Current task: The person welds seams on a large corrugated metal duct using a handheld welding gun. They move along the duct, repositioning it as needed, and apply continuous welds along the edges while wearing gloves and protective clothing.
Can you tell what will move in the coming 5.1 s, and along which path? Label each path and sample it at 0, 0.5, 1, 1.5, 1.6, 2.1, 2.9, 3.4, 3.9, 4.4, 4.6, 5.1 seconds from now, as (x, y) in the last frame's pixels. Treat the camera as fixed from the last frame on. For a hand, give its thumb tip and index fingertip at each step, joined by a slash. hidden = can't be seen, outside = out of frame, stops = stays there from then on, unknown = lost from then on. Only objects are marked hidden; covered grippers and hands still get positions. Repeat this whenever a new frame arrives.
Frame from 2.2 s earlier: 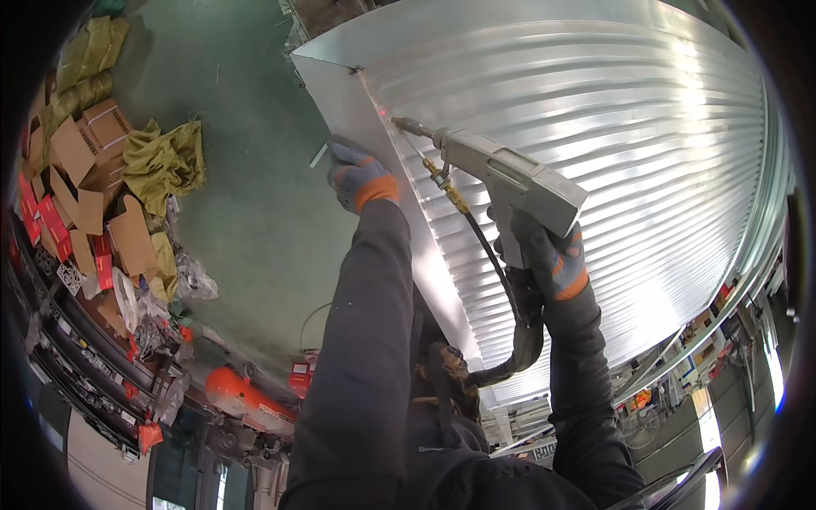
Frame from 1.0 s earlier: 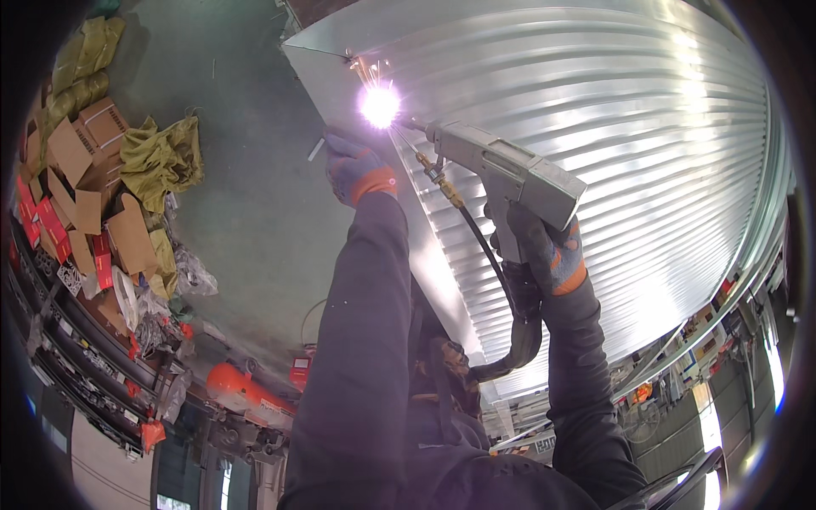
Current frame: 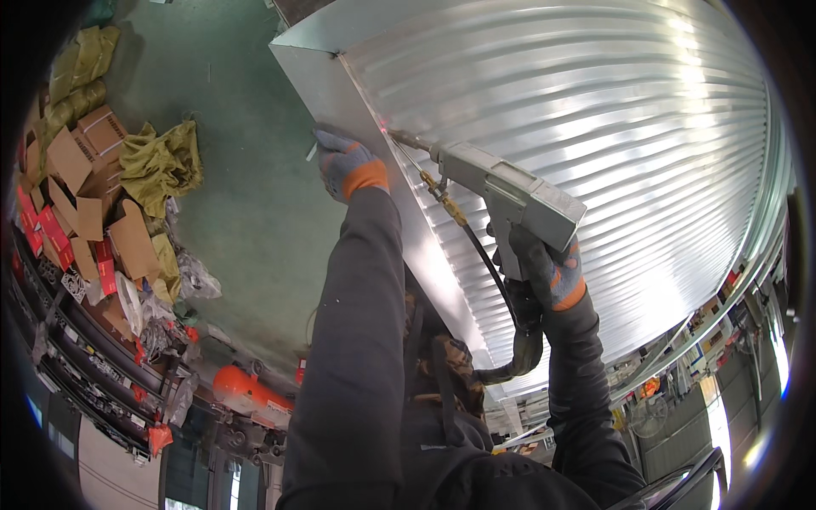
handheld welding gun with hose: (515, 196) (513, 193) (513, 193) (511, 195) (516, 197) (518, 213) (517, 219) (511, 227) (512, 228) (513, 236) (517, 243) (516, 246)
left hand: (319, 130)/(332, 140) (319, 130)/(333, 142) (332, 140)/(337, 149) (333, 144)/(332, 150) (333, 137)/(336, 145) (320, 133)/(335, 144) (320, 132)/(334, 144) (319, 129)/(330, 142) (319, 133)/(333, 148) (316, 131)/(331, 143) (322, 135)/(326, 151) (332, 147)/(311, 137)
right hand: (520, 235)/(510, 216) (517, 237)/(508, 213) (517, 232)/(508, 211) (515, 238)/(507, 211) (519, 239)/(511, 213) (521, 254)/(516, 231) (521, 263)/(513, 245) (517, 270)/(513, 241) (516, 273)/(514, 244) (533, 279)/(518, 245) (518, 288)/(519, 254) (521, 287)/(518, 259)

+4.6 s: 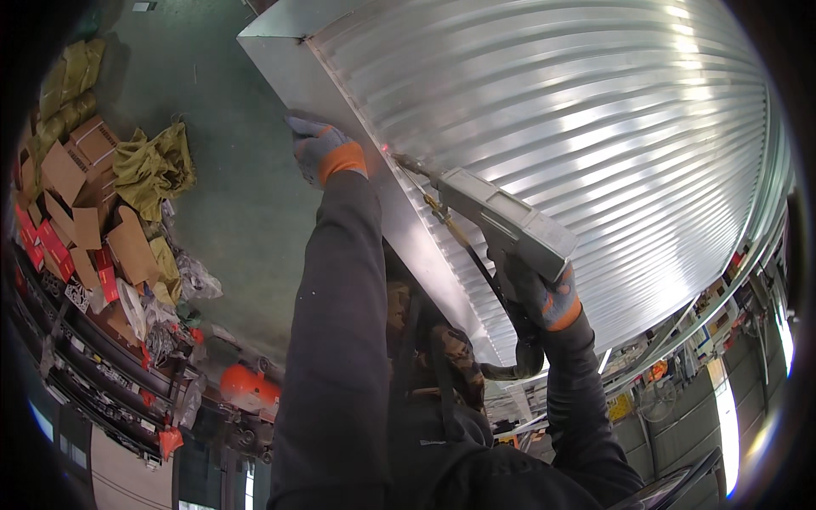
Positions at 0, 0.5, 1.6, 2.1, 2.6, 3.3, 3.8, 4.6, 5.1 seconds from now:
handheld welding gun with hose: (509, 223) (509, 227) (510, 232) (518, 251) (514, 249) (516, 251) (518, 260) outside outside
left hand: (301, 123)/(308, 139) (317, 135)/(295, 127) (310, 116)/(305, 129) (316, 134)/(298, 126) (312, 137)/(293, 132) (318, 145)/(301, 128) (324, 149)/(307, 130) (342, 118)/(345, 121) (346, 114)/(347, 118)
right hand: (512, 272)/(512, 235) (516, 271)/(512, 240) (516, 277)/(514, 249) (519, 295)/(519, 262) (518, 299)/(516, 263) (519, 292)/(514, 268) (529, 308)/(526, 283) (355, 50)/(364, 5) (535, 23)/(521, 64)

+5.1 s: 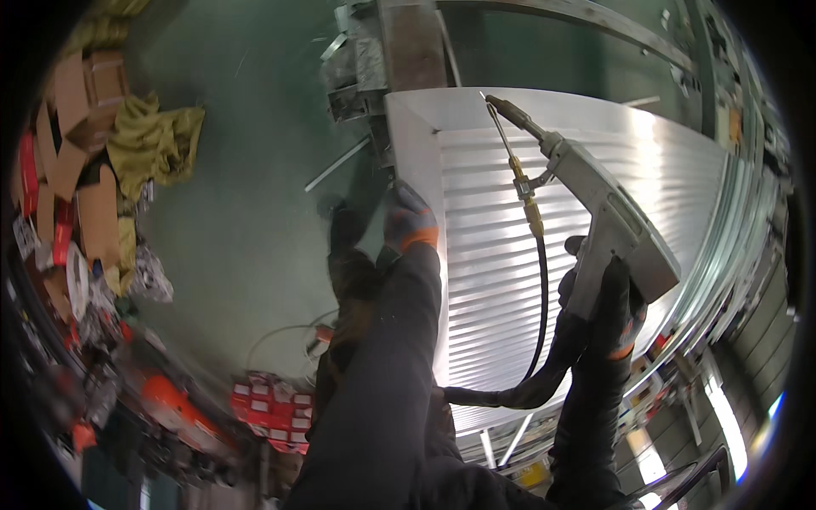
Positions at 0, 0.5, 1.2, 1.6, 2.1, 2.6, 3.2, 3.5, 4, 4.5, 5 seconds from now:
handheld welding gun with hose: (612, 217) (613, 388) outside (181, 383) (148, 236) (308, 162) (351, 185) (350, 188) (346, 189) (343, 186) (337, 180)
left hand: (407, 188)/(398, 189) (358, 411)/(391, 396) (166, 386)/(190, 384) (63, 239)/(82, 266) unknown
right hand: (619, 261)/(591, 243) (589, 436)/(579, 393) (348, 498)/(379, 458) (124, 366)/(195, 364) (99, 205)/(142, 222) (259, 112)/(272, 141) (316, 143)/(307, 156) (313, 146)/(307, 158) (310, 148)/(307, 160) (307, 143)/(304, 157) (298, 137)/(298, 148)

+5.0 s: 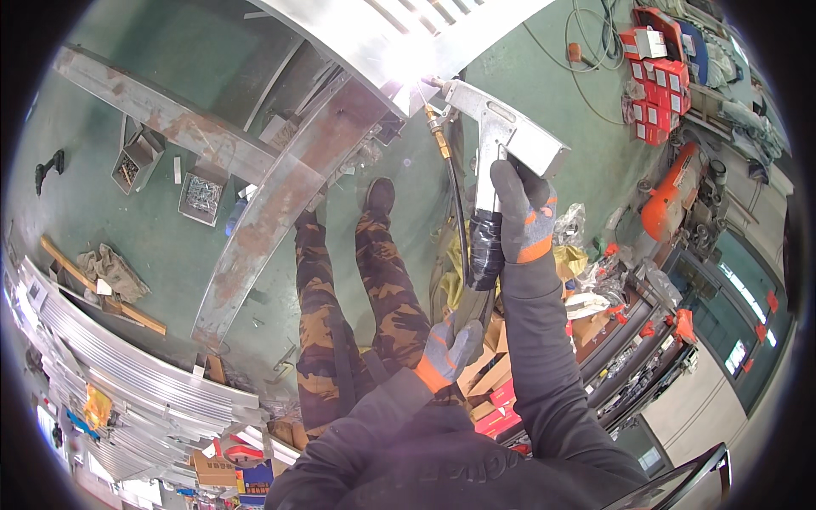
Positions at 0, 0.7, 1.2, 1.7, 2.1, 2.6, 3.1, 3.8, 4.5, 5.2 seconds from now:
handheld welding gun with hose: (505, 127) (501, 142) (498, 150) (498, 158) (498, 164) (495, 169) (495, 168) (498, 176) (503, 197) (589, 230)
left hand: (471, 327)/(475, 315) (469, 334)/(474, 318) (462, 337)/(468, 323) (462, 340)/(469, 330) (463, 342)/(470, 332) (461, 344)/(468, 332) (462, 345)/(468, 333) (461, 349)/(468, 336) (462, 366)/(467, 348) (558, 433)/(557, 388)
right hand: (497, 167)/(492, 159) (493, 182)/(486, 174) (493, 188)/(485, 188) (492, 199)/(489, 183) (491, 204)/(487, 187) (488, 207)/(486, 190) (490, 207)/(487, 189) (491, 214)/(487, 200) (493, 237)/(497, 212) (595, 284)/(578, 242)

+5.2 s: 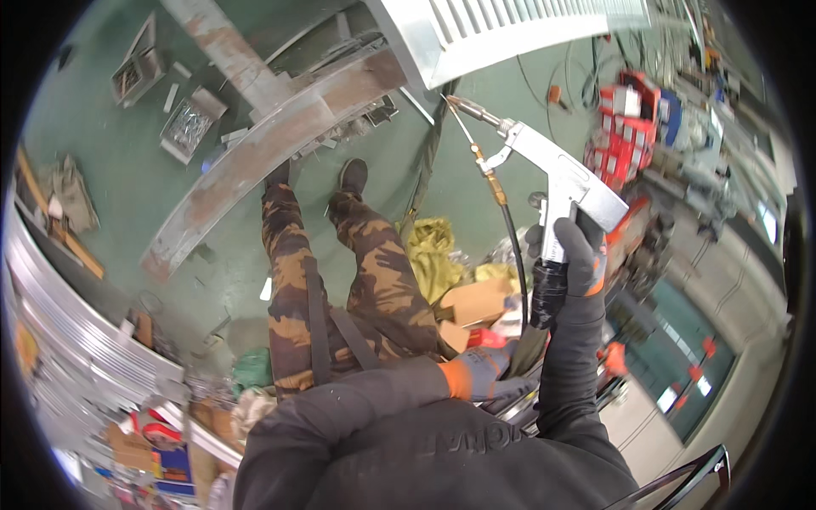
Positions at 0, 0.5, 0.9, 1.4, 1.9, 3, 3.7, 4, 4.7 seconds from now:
handheld welding gun with hose: (565, 177) (447, 74) (354, 140) (375, 142) (381, 130) (385, 128) (383, 137) (382, 116) (381, 120)
left hand: (526, 386)/(519, 348) (612, 291)/(616, 253) (631, 265)/(645, 234) (658, 197)/(671, 168) (657, 196)/(668, 167) (662, 189)/(670, 161) (661, 187)/(672, 161) (659, 185)/(672, 158) (655, 194)/(667, 168)
right hand: (570, 215)/(554, 191) (474, 110)/(462, 84) (370, 151)/(375, 133) (390, 155)/(394, 129) (401, 143)/(403, 116) (409, 139)/(408, 116) (402, 151)/(409, 124) (416, 124)/(410, 107) (414, 131)/(406, 107)

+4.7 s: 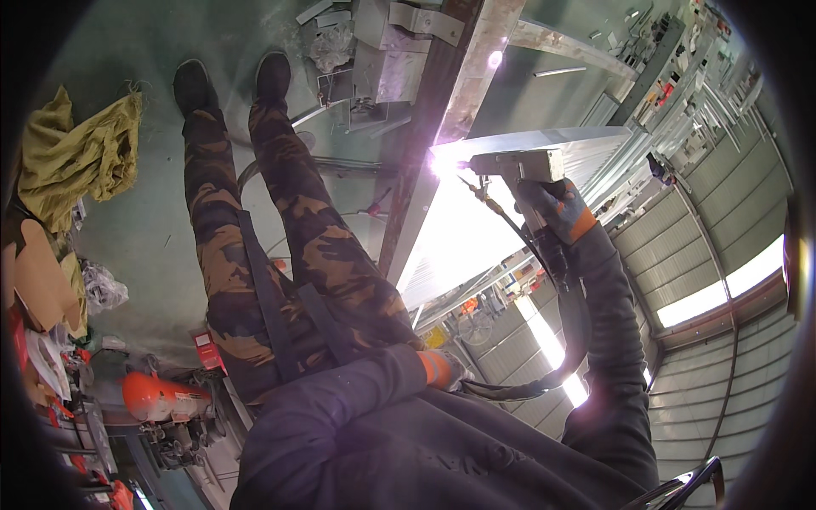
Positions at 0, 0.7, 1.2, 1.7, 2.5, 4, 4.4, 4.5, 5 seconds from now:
handheld welding gun with hose: (520, 168) (523, 170) (524, 174) (525, 172) (568, 237) (368, 380) (420, 348) (435, 339) (480, 283)
right hand: (523, 202)/(524, 192) (528, 197)/(523, 192) (528, 200)/(526, 196) (528, 198)/(525, 191) (575, 263)/(552, 245) (359, 397)/(360, 389) (419, 364)/(417, 354) (434, 354)/(430, 344) (480, 298)/(479, 289)

